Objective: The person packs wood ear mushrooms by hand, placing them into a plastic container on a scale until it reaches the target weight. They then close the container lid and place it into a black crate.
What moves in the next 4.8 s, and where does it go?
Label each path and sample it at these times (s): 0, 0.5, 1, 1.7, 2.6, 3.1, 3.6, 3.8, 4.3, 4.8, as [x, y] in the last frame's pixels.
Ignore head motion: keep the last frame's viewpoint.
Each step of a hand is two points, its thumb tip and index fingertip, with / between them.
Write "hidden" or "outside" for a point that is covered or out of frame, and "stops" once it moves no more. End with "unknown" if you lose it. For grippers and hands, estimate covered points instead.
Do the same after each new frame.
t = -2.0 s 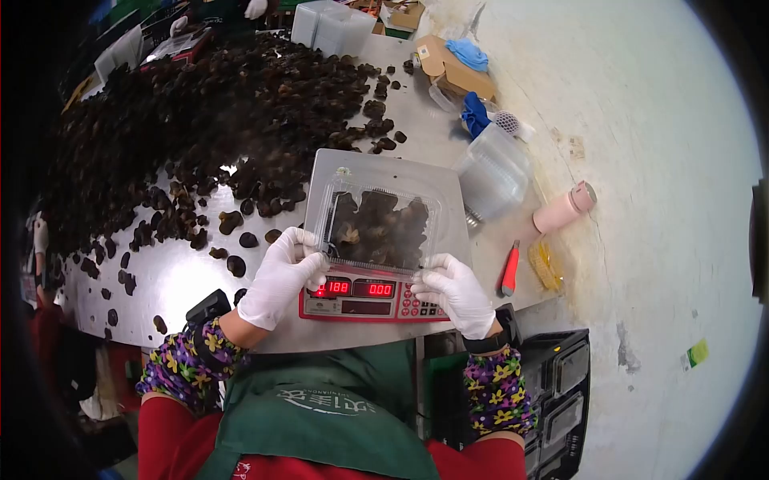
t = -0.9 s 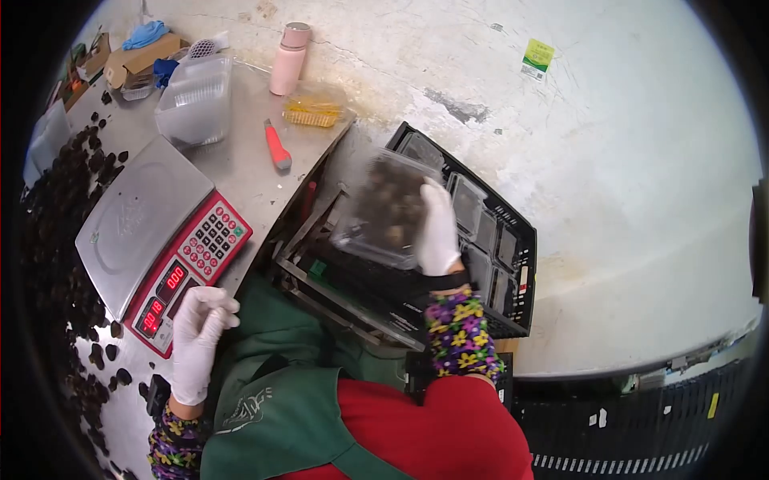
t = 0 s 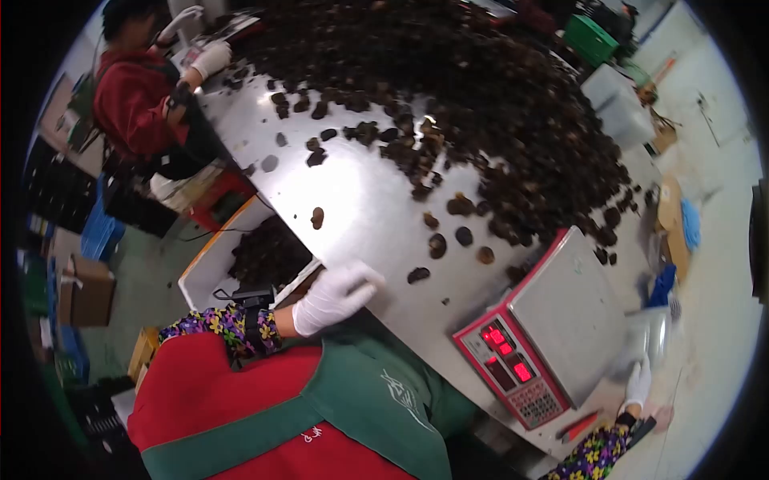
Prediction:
clear plastic clamshell container: [639, 336] [639, 346] [588, 335] [568, 309] stops
wood ear mushroom piece: [317, 217] [331, 211] [287, 205] hidden hidden hidden hidden hidden hidden hidden
left hand: [371, 288]/[376, 282] [334, 216]/[339, 212] [284, 205]/[285, 196] [441, 208]/[446, 200] [424, 143]/[425, 142] [269, 207]/[270, 187] [430, 270]/[447, 256] [446, 251]/[460, 231] [447, 236]/[447, 224] [504, 240]/[516, 233]
right hand: [635, 366]/[643, 355] [638, 373]/[642, 373] [585, 367]/[591, 363] [400, 333]/[402, 319] [406, 320]/[407, 308] stops

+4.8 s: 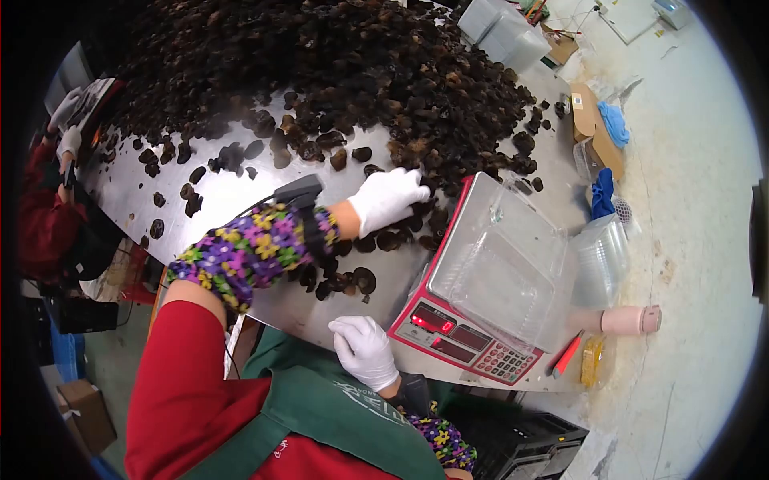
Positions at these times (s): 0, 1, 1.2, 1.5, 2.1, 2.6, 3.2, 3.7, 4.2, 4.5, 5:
large handful of wood ear mushrooms: hidden [320, 256] [320, 256] [320, 256] [320, 256] [316, 264] [309, 267] [297, 267] [302, 258] [310, 252] [313, 251]
left hand: [409, 212]/[418, 200] [271, 188]/[285, 170] [306, 185]/[318, 171] [365, 256]/[372, 246] [283, 193]/[282, 174] [331, 234]/[341, 214] [316, 240]/[320, 229] [301, 233]/[314, 222] [293, 288]/[279, 222] [318, 249]/[308, 183] [342, 230]/[349, 184]
right hand: [338, 335]/[335, 324] [337, 336]/[333, 325] [338, 335]/[333, 325] [339, 334]/[334, 325] [340, 334]/[333, 325] [364, 256]/[367, 219] [342, 256]/[343, 235] [354, 242]/[349, 240] [327, 299]/[335, 275] [300, 293]/[328, 238] [298, 282]/[342, 229]

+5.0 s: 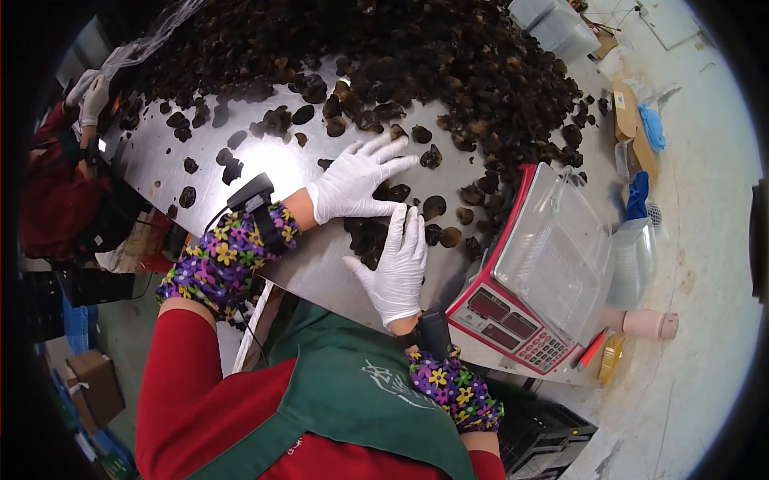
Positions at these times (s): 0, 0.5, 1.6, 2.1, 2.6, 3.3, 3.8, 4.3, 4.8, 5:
large handful of wood ear mushrooms: [373, 228] [356, 226] [365, 234] [356, 241] [404, 247] [561, 289] [551, 280] stops
small handful of wood ear mushrooms: hidden hidden hidden hidden hidden hidden [464, 227] [480, 221] [470, 212] [478, 183]
left hand: [403, 208]/[413, 159] [353, 209]/[344, 164] [372, 224]/[372, 189] [370, 217]/[370, 209] [424, 204]/[434, 210] [602, 284]/[598, 262] [451, 238]/[461, 193] [479, 245]/[497, 199] [470, 219]/[483, 205] [490, 189]/[499, 183]
right hand: [349, 259]/[405, 206] [342, 264]/[396, 205] [346, 257]/[387, 192] [345, 266]/[373, 212] [386, 267]/[443, 208] [560, 324]/[616, 274] [574, 342]/[589, 326] [577, 340]/[582, 328] [583, 348]/[589, 338] [588, 343]/[597, 334]

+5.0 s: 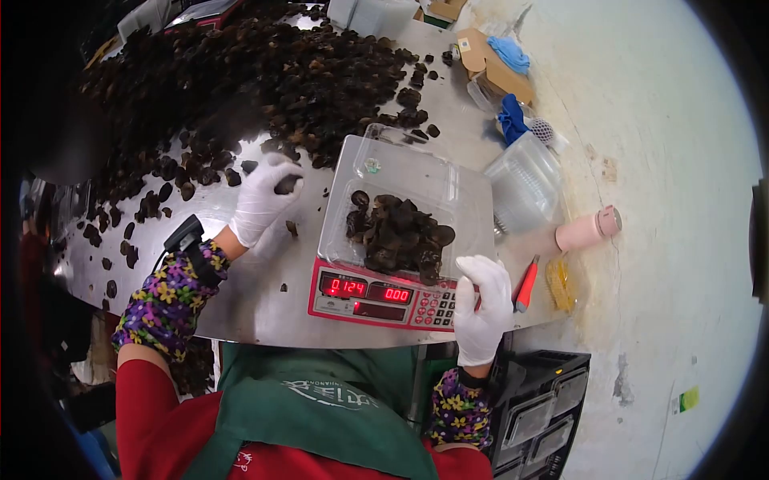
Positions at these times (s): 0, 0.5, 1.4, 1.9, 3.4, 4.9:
clear plastic clamshell container: [400, 216] [400, 216] [400, 216] [400, 216] [394, 238] hidden
small handful of wood ear mushrooms: [286, 184] [396, 212] [387, 221] [382, 228] [390, 231] hidden
left hand: [298, 183]/[301, 174] [402, 270]/[424, 207] [393, 248]/[393, 195] [253, 219]/[256, 210] [327, 265]/[325, 252] [336, 333]/[345, 325]
right hand: [459, 278]/[462, 264] [456, 268]/[460, 252] [416, 267]/[425, 231] [481, 276]/[488, 254] [438, 290]/[440, 289] [583, 343]/[597, 322]

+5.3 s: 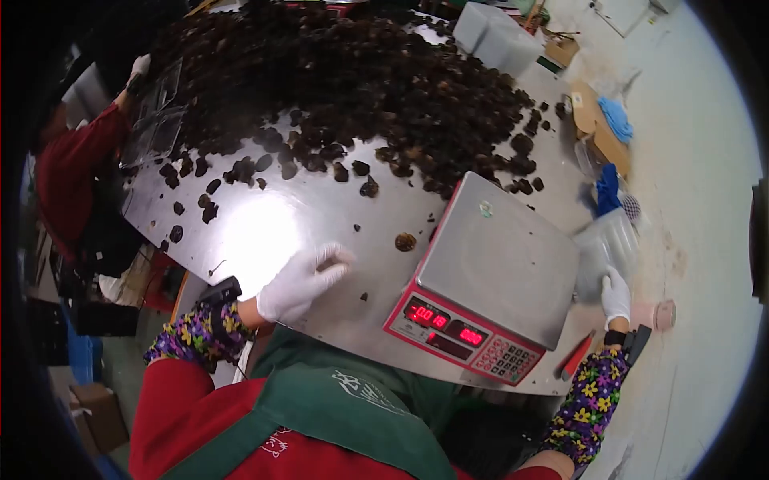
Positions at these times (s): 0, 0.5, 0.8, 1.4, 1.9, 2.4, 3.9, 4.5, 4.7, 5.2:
clear plastic clamshell container: [604, 254] [607, 260] [605, 260] [604, 259] [503, 262] [508, 254] [501, 261] stops
dark wood ear mushroom clump: [369, 187] [369, 187] [369, 187] [354, 248] [369, 319] stops
few brown wood ear mushrooms: [405, 241] [405, 241] [405, 241] [405, 241] [407, 246] [479, 297] [477, 287] stops
small bunch of wood ear mushrooms: hidden hidden hidden hidden hidden hidden [375, 151] [367, 183] [337, 177] [365, 169]
left hand: [345, 269]/[353, 262] [360, 179]/[366, 168] [351, 170]/[354, 161] [352, 245]/[358, 238] [404, 251]/[407, 243] [482, 300]/[496, 282] [370, 151]/[378, 142] [362, 189]/[373, 178] [342, 187]/[353, 172] [365, 172]/[374, 160]
right hand: [604, 277]/[606, 267] [614, 285]/[618, 286] [607, 290]/[610, 287] [621, 289]/[619, 287] [498, 328]/[503, 310] [484, 328]/[490, 311] [527, 336]/[533, 325] [536, 343]/[541, 333] [533, 338]/[540, 328] [529, 346]/[538, 335]

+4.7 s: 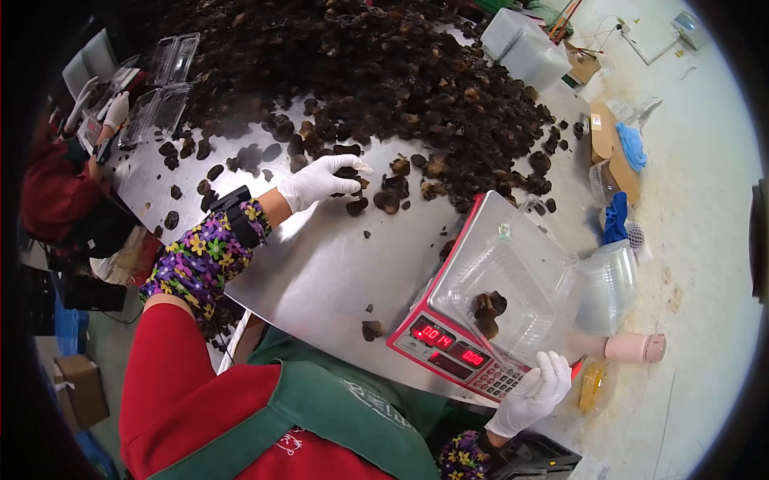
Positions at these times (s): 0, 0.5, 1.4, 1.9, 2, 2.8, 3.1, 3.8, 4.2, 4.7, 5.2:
small bunch of wood ear mushrooms: [350, 176] [380, 172] [519, 303] [507, 308] [507, 308] [507, 308] hidden hidden hidden hidden hidden
few wood ear mushrooms: hidden hidden [401, 181] [397, 173] [398, 169] [485, 212] [528, 324] hidden hidden hidden hidden
small wood ear mushroom scraps: hidden hidden hidden hidden hidden hidden hidden [447, 192] [409, 255] [386, 282] [386, 282]
left hand: [355, 190]/[369, 174] [381, 177]/[393, 165] [508, 333]/[523, 319] [388, 181]/[378, 175] [393, 177]/[384, 178] [475, 212]/[471, 210] [520, 327]/[530, 309] [446, 190]/[446, 186] [401, 264]/[400, 254] [363, 215]/[374, 190] [384, 209]/[386, 200]
right hand: [536, 367]/[543, 357] [532, 374]/[541, 364] [511, 371]/[519, 357] [528, 371]/[535, 359] [531, 371]/[539, 358] [531, 372]/[536, 359] [534, 382]/[540, 370] [537, 371]/[544, 361] [538, 382]/[544, 374] [532, 378]/[540, 368] [534, 378]/[540, 367]

